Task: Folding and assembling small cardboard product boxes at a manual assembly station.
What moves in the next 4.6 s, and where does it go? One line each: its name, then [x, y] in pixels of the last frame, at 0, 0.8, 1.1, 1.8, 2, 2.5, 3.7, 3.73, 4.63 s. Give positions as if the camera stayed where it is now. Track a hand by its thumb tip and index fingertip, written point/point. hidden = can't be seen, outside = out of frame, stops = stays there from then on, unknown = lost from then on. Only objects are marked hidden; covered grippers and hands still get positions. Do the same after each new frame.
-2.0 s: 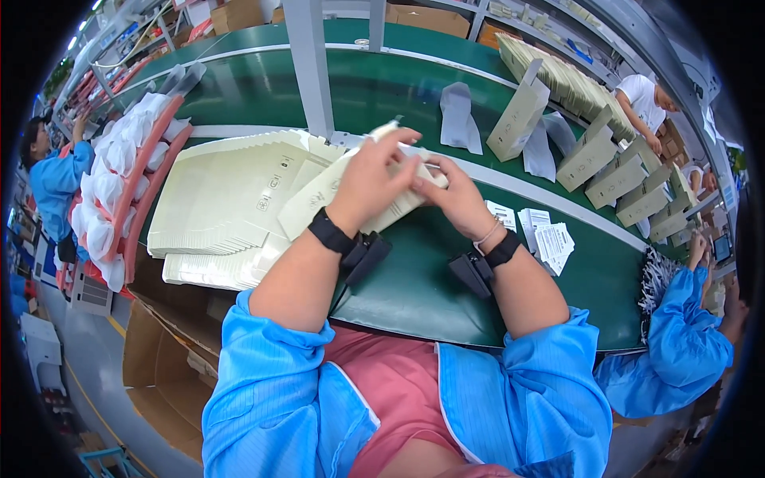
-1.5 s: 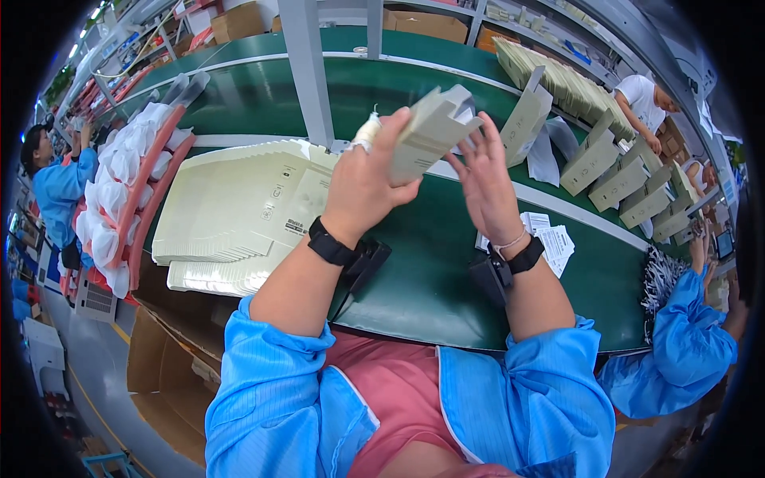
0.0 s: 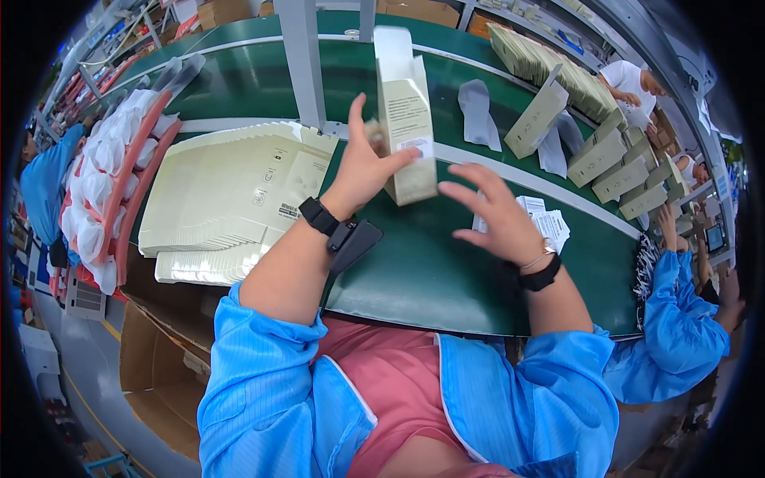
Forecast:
cream cardboard product box: [406, 125] [433, 132] [450, 147] [472, 90] [483, 88] stops
cream cardboard product box: hidden hidden hidden hidden hidden [294, 180] [309, 202] [308, 201] [455, 119]
white printed leaflet: hidden [524, 204] [492, 125] hidden hidden hidden hidden hidden hidden
left hand: [415, 146]/[380, 106] [429, 172]/[409, 111] [438, 190]/[433, 121] [363, 161]/[350, 134] [351, 157]/[331, 122] [319, 171]/[284, 127] [341, 170]/[319, 110] [338, 174]/[316, 116] [436, 171]/[431, 57]
right hand: [462, 233]/[445, 193] [515, 211]/[510, 202] [518, 123]/[514, 106] [484, 80]/[493, 67] [472, 108]/[481, 82] [428, 174]/[417, 156] [420, 171]/[410, 156] unknown

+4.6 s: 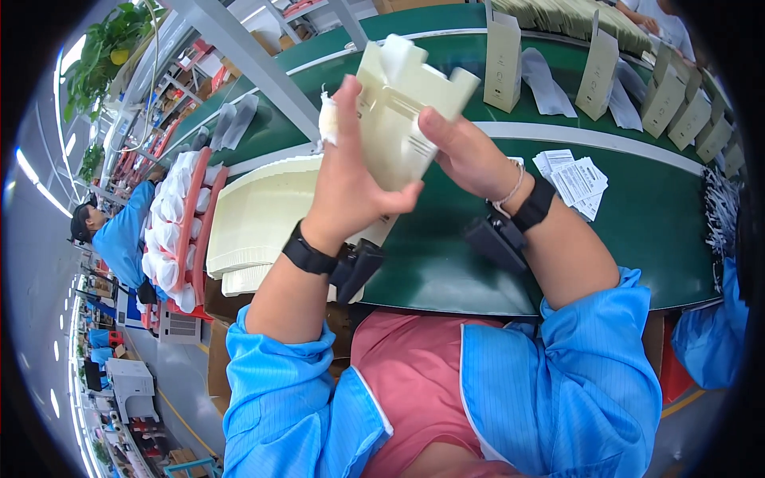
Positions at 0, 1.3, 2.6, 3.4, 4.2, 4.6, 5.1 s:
cream cardboard product box: [400, 119] [353, 141] [384, 124] [495, 53] [445, 32] stops
cream cardboard product box: hidden hidden hidden [382, 172] [373, 157] [411, 74] [428, 99]
left hand: [410, 176]/[345, 75] [428, 166]/[413, 129] [441, 145]/[409, 100] [423, 160]/[406, 138] [427, 117]/[404, 90] [431, 127]/[377, 67] [433, 139]/[416, 92]
right hand: [403, 124]/[385, 83] [425, 139]/[412, 109] [542, 146]/[527, 140] [510, 41]/[512, 31] [423, 124]/[418, 115] [454, 73]/[440, 49] [439, 91]/[423, 51]

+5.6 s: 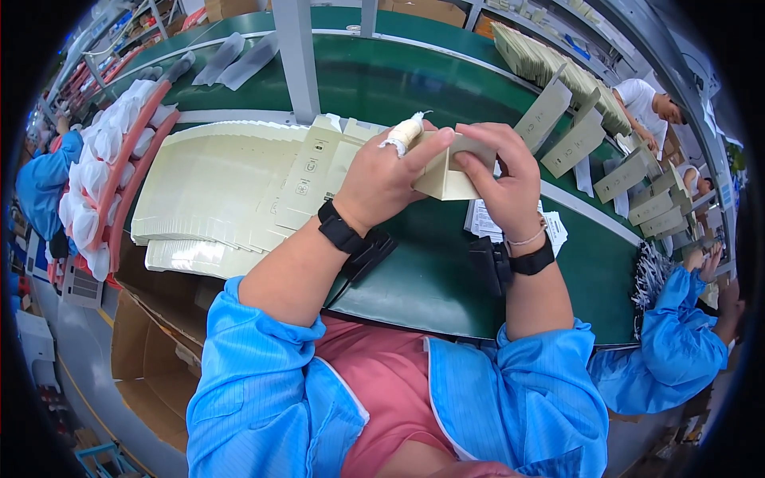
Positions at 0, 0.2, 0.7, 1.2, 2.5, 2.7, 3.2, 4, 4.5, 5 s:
cream cardboard product box: [452, 167] [437, 165] [401, 120] [472, 200] [430, 122] [448, 138] [486, 99] [515, 105] stops
cream cardboard product box: hidden hidden hidden hidden hidden hidden [341, 169] [394, 115] [405, 114] [424, 138]
white printed leaflet: hidden hidden hidden hidden [485, 212] [534, 139] hidden hidden hidden hidden
left hand: [430, 183]/[449, 128] [429, 181]/[432, 115] [424, 146]/[400, 100] [418, 219]/[461, 170] [421, 168]/[401, 116] [430, 182]/[417, 129] [383, 173]/[364, 116] [405, 137]/[331, 78] [417, 165]/[340, 80] [423, 170]/[404, 121]
right hand: [458, 171]/[456, 132] [445, 190]/[445, 133] [453, 192]/[442, 163] [457, 176]/[425, 184] [500, 225]/[492, 214] [550, 153]/[547, 145] [514, 94]/[518, 92] [391, 172]/[394, 141] [424, 171]/[453, 80] [448, 144]/[455, 82]

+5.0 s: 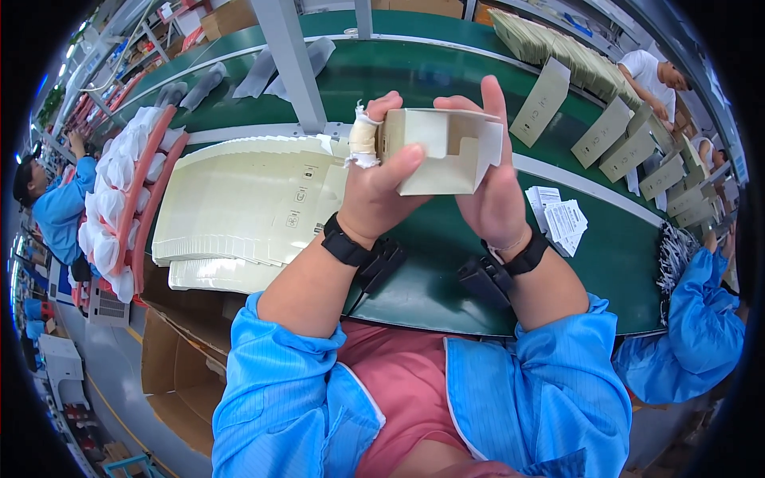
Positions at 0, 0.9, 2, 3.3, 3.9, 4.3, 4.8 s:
cream cardboard product box: [440, 149] [432, 144] [427, 127] [431, 117] [444, 125] [461, 87] [499, 86]
white printed leaflet: hidden hidden [501, 203] [474, 88] [475, 103] hidden hidden
left hand: [443, 181]/[416, 132] [437, 173]/[415, 101] [436, 147]/[396, 96] [444, 158]/[413, 99] [452, 168]/[428, 106] [418, 147]/[394, 102] [370, 153]/[365, 123]
right hand: [466, 158]/[470, 83] [457, 176]/[458, 120] [513, 233]/[503, 203] [491, 101]/[493, 54] [503, 111]/[476, 92] [492, 84]/[498, 74] [493, 99]/[495, 75]

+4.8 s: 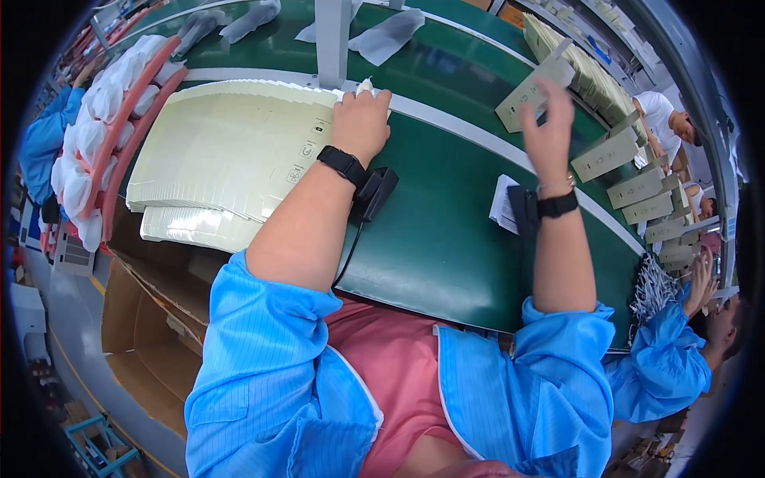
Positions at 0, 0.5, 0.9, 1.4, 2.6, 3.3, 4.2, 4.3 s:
cream cardboard product box: hidden [367, 134] [449, 99] [470, 85] [464, 132] [444, 121] [468, 135] [466, 130]
white printed leaflet: [503, 203] [503, 203] [503, 203] hidden hidden hidden [517, 123] [508, 130]
left hand: [383, 126]/[384, 94] [450, 130]/[459, 84] [460, 145]/[440, 56] [461, 147]/[436, 43] [459, 173]/[492, 135] [457, 123]/[412, 72] [467, 172]/[455, 96] [466, 170]/[454, 95]
right hand: [524, 104]/[531, 82] [456, 128]/[443, 131] [530, 113]/[524, 115] [519, 129]/[525, 89] [486, 143]/[497, 103] [483, 227]/[473, 192] [536, 127]/[530, 116] [523, 127]/[519, 116]

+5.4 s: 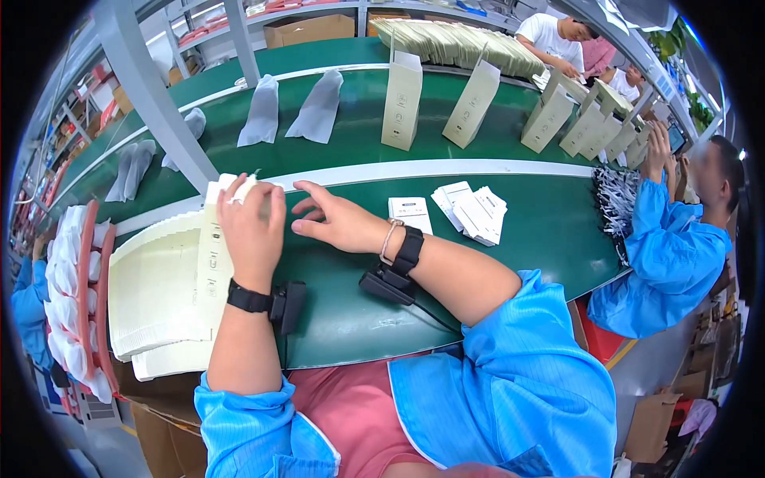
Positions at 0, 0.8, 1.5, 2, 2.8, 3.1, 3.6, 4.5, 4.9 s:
cream cardboard product box: [225, 251] [293, 168] [315, 194] [326, 190] [324, 154] [310, 170] [331, 170] [403, 111] [403, 111]
white printed leaflet: [407, 219] [407, 219] [407, 219] [407, 219] [407, 219] [406, 220] [444, 135] hidden hidden
left hand: [283, 196]/[275, 189] [302, 228]/[240, 156] [305, 231]/[271, 192] [312, 233]/[271, 183] [294, 207]/[236, 163] [293, 215]/[247, 167] [309, 224]/[274, 168] [265, 226]/[252, 205] [253, 223]/[246, 206]
right hand: [302, 226]/[298, 204] [327, 156]/[331, 121] [310, 191]/[293, 135] [306, 203]/[286, 172] [341, 218]/[313, 175] [404, 251]/[375, 216] [427, 149]/[415, 141] [421, 96]/[424, 77] [338, 209]/[322, 196]

